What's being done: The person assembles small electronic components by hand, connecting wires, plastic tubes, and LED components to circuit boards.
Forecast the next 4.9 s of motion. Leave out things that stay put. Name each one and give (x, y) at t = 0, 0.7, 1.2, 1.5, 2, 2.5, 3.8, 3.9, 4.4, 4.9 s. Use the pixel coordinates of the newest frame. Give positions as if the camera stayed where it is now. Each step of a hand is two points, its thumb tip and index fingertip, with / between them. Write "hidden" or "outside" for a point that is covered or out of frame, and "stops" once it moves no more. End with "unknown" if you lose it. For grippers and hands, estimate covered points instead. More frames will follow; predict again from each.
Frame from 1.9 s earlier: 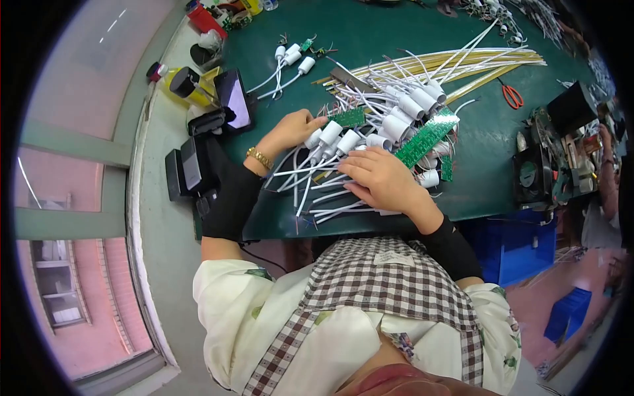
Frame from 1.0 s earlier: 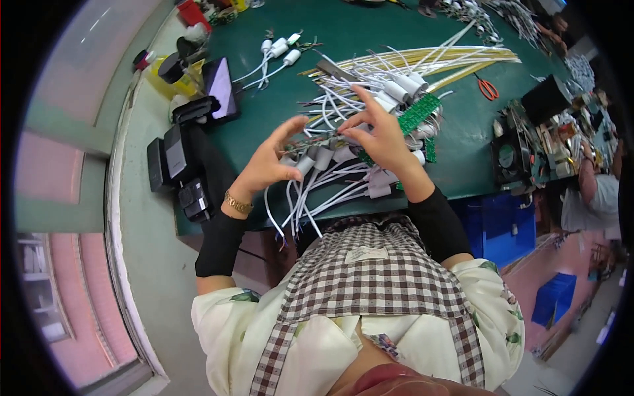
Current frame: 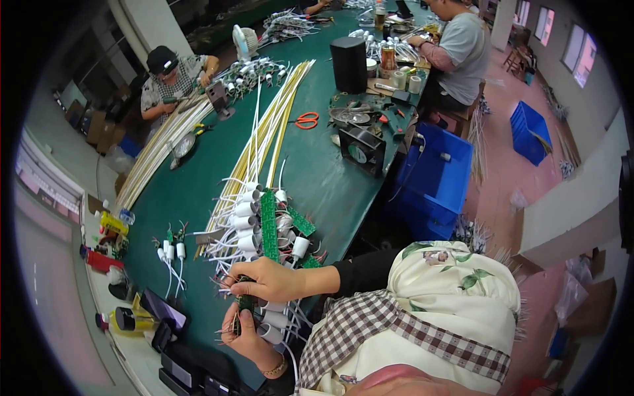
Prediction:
short green circuit board strip with white caps and cables: (252, 309) (255, 257) (230, 286) (222, 300) (231, 269) (225, 285) (244, 289) (245, 289) (236, 283) (251, 285)
left hand: (244, 312)/(233, 303) (231, 266)/(197, 253) (206, 284)/(215, 246) (194, 290)/(183, 265) (234, 265)/(196, 242) (172, 262)/(184, 269) (238, 279)/(246, 277) (243, 280)/(243, 276) (227, 272)/(230, 256) (226, 274)/(232, 254)
right hand: (235, 291)/(232, 284) (255, 241)/(241, 243) (227, 287)/(221, 283) (218, 301)/(214, 292) (227, 274)/(215, 260) (242, 239)/(226, 226) (254, 270)/(248, 261) (250, 266)/(243, 262) (228, 267)/(221, 266) (241, 281)/(234, 271)

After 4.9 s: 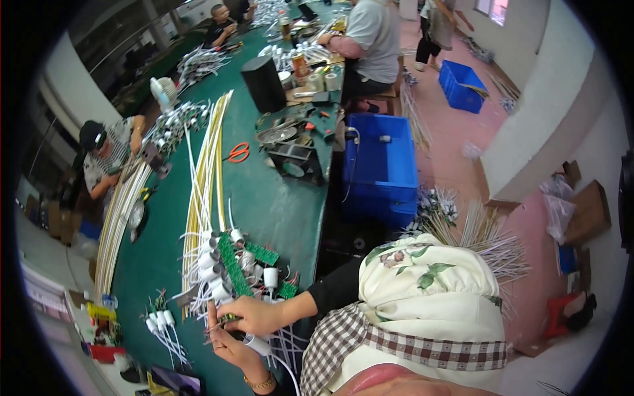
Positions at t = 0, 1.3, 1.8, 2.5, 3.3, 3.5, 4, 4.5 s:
short green circuit board strip with white caps and cables: (238, 332) (232, 327) (242, 289) (297, 288) (129, 308) (150, 314) (155, 315) (155, 315)
long green circuit board strip with white caps and cables: (231, 267) (231, 267) (231, 267) (231, 267) (231, 267) (231, 267) (231, 267) (244, 297)
left hand: (212, 329)/(211, 308) (215, 329)/(174, 318) (270, 320)/(273, 321) (277, 314)/(300, 309) (142, 320)/(143, 325) (160, 326)/(158, 336) (186, 285)/(176, 274) (232, 266)/(226, 228)
right hand: (228, 331)/(218, 323) (226, 341)/(213, 329) (230, 289)/(219, 268) (280, 253)/(275, 262) (298, 226)/(293, 227) (296, 233)/(291, 232) (288, 243)/(284, 241) (277, 249)/(272, 248)

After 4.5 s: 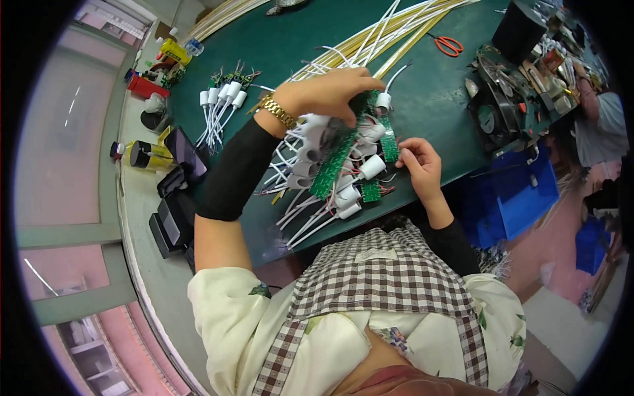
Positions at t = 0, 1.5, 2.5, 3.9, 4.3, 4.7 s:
long green circuit board strip with white caps and cables: (335, 156) (315, 180) (308, 176) (306, 174) (305, 174) (308, 182)
left hand: (356, 120)/(389, 87) (298, 155)/(297, 130) (304, 143)/(302, 144) (303, 146)/(299, 147) (307, 156)/(304, 159) (312, 148)/(304, 157)
right hand: (404, 151)/(401, 145) (321, 158)/(317, 167) (314, 142)/(325, 139) (312, 166)/(319, 153) (321, 159)/(327, 154) (326, 156)/(331, 146)

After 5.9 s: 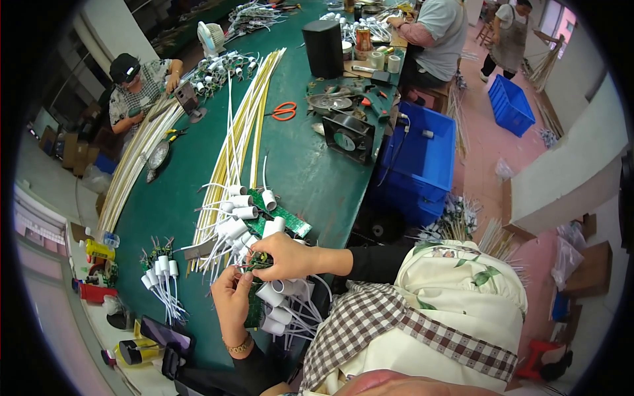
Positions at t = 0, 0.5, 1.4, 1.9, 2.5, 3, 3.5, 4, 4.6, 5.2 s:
long green circuit board strip with white caps and cables: (260, 299) (258, 300) (257, 303) (257, 304) (257, 304) (257, 301) (261, 302) (261, 303) (265, 289) (277, 284)
bunch of small circuit boards with white caps and cables: hidden hidden (284, 247) (152, 236) (154, 270) (160, 271) stops
left hand: (249, 273)/(243, 284) (239, 270)/(241, 280) (289, 308)/(282, 296) (151, 265)/(150, 269) (162, 296)/(156, 295) (254, 295)/(240, 289) (268, 300)/(253, 294) (248, 306)/(245, 277) (251, 290)/(248, 274) (255, 276)/(255, 259)
right hand: (257, 275)/(254, 262) (252, 279)/(249, 264) (272, 236)/(265, 185) (264, 229)/(257, 214) (281, 235)/(276, 228) (290, 218)/(285, 211) (274, 285)/(261, 284) (255, 284)/(255, 295) (257, 285)/(255, 285) (267, 281)/(269, 281)

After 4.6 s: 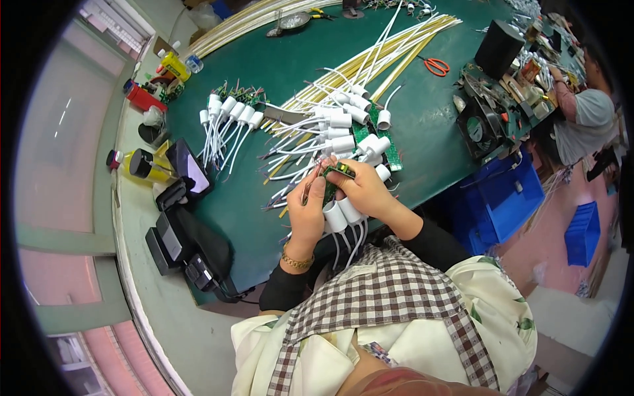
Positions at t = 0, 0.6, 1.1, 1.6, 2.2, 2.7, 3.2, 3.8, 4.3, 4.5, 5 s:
long green circuit board strip with white caps and cables: (336, 186) (348, 190) (350, 191) (346, 192) (354, 189) (345, 186) (215, 83) (233, 100) stops
long green circuit board strip with white caps and cables: (355, 129) (355, 129) (355, 129) (355, 129) (355, 129) (355, 129) (355, 129) (355, 129) (390, 130) (386, 104) (407, 247)
left hand: (320, 177)/(325, 163) (336, 169)/(343, 156) (328, 158)/(355, 156) (327, 175)/(318, 190) (338, 165)/(329, 180) (351, 236)/(326, 188) (221, 105)/(201, 98) (236, 120)/(217, 101) (377, 97)/(380, 84) (349, 63)/(353, 65) (119, 148)/(122, 89)
right hand: (328, 178)/(323, 178) (338, 181)/(338, 183) (342, 180)/(334, 171) (336, 186)/(334, 173) (341, 188)/(336, 164) (347, 174)/(339, 156) (354, 206)/(348, 198) (386, 160)/(391, 154) (393, 146)/(404, 127) (390, 109)/(403, 83) unknown

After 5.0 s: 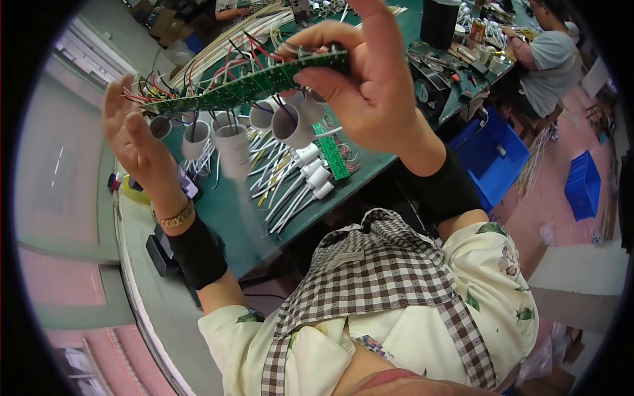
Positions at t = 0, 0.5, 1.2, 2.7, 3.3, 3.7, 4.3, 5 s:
long green circuit board strip with white caps and cables: (243, 95) (293, 162) (297, 153) (293, 145) (291, 152) (295, 153) (292, 159) (282, 155)
left hand: (129, 113)/(130, 88) (257, 164)/(256, 165) (313, 137)/(310, 134) (303, 132)/(296, 131) (305, 137)/(302, 145) (310, 144)/(298, 137) (305, 144)/(299, 147) (301, 135)/(297, 134)
right hand: (302, 67)/outside (311, 116)/(304, 132) (313, 129)/(319, 135) (310, 132)/(308, 127) (310, 134)/(311, 128) (312, 135)/(309, 127) (315, 138)/(316, 127) (307, 137)/(304, 121)

